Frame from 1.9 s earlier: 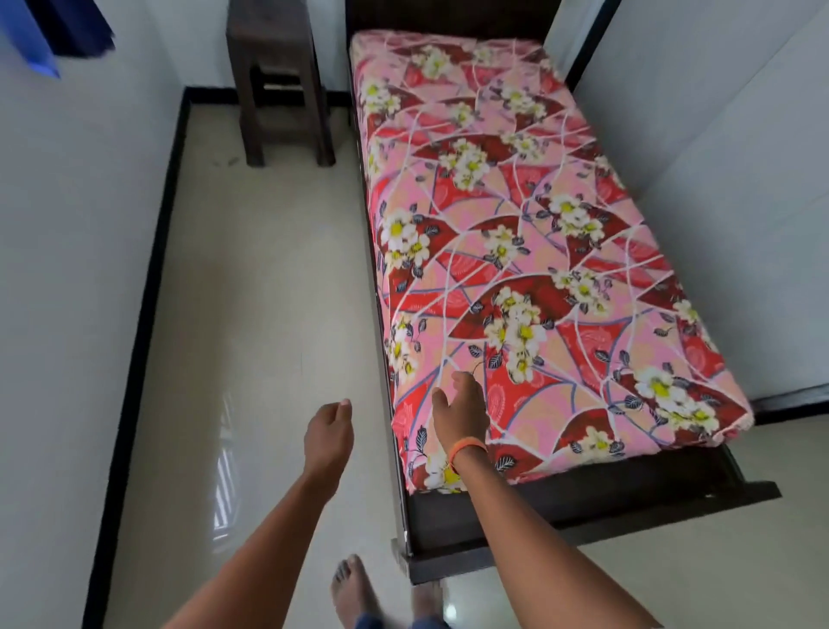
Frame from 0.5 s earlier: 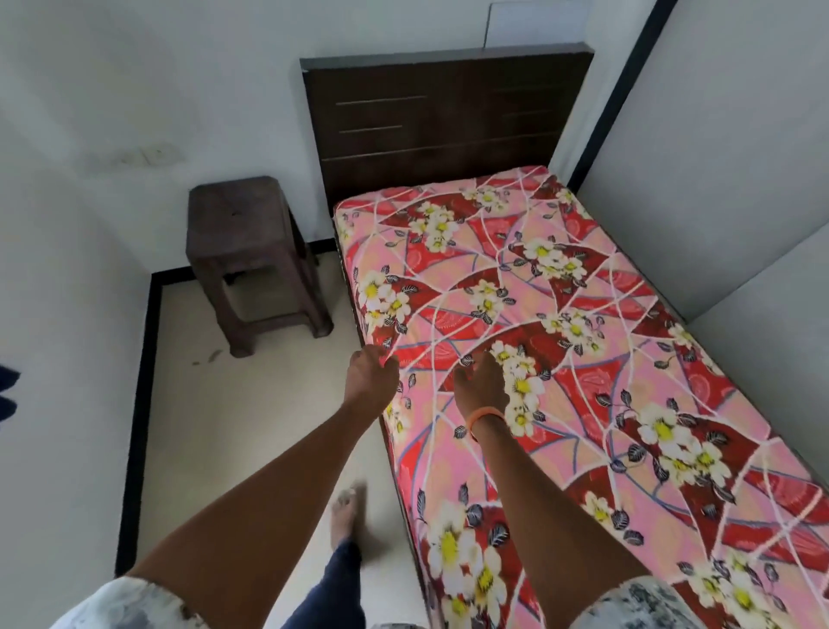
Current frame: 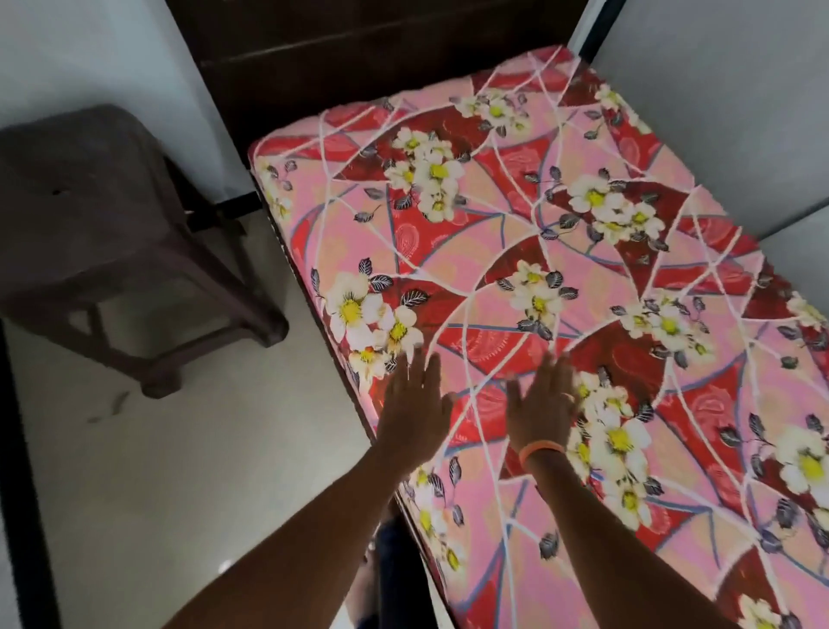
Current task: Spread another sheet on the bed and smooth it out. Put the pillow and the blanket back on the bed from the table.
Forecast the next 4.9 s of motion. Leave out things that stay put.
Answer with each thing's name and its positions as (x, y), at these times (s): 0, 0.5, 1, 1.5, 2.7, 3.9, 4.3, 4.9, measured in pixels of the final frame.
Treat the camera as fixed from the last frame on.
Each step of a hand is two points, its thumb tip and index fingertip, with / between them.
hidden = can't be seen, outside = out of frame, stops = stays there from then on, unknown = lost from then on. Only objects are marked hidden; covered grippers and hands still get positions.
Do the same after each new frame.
left hand: (452, 389)/(432, 355) (344, 349)/(346, 324) (342, 237)/(339, 210) (299, 157)/(290, 142) (774, 236)/(743, 218) unknown
right hand: (510, 374)/(551, 356) (359, 345)/(362, 313) (378, 245)/(419, 231) (361, 143)/(398, 147) outside unknown

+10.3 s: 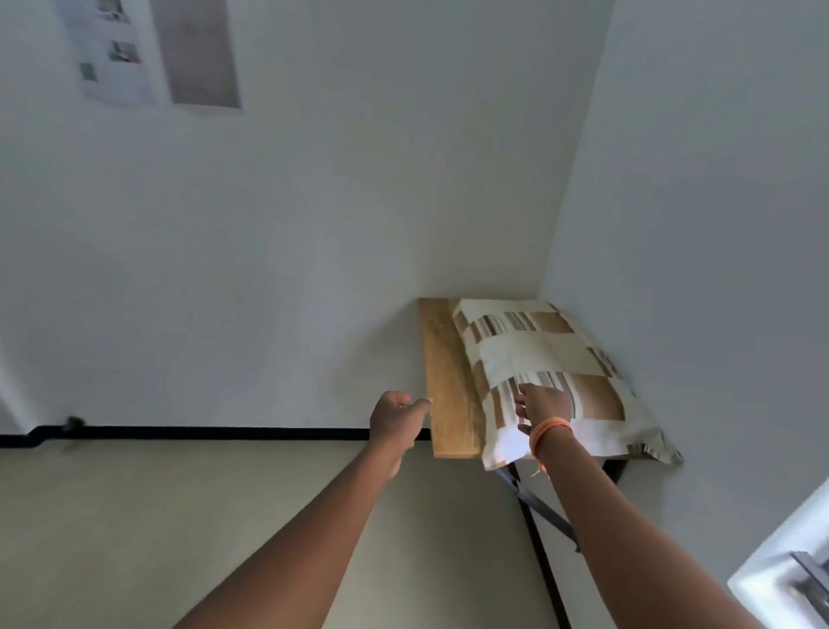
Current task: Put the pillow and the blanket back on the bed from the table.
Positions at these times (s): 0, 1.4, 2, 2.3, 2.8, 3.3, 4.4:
cream pillow with brown stripes: (551, 370) (464, 371) outside hidden hidden hidden hidden
left hand: (433, 391)/(420, 395) (436, 348)/(425, 339) outside unknown
right hand: (523, 387)/(519, 395) (485, 345)/(501, 356) outside unknown

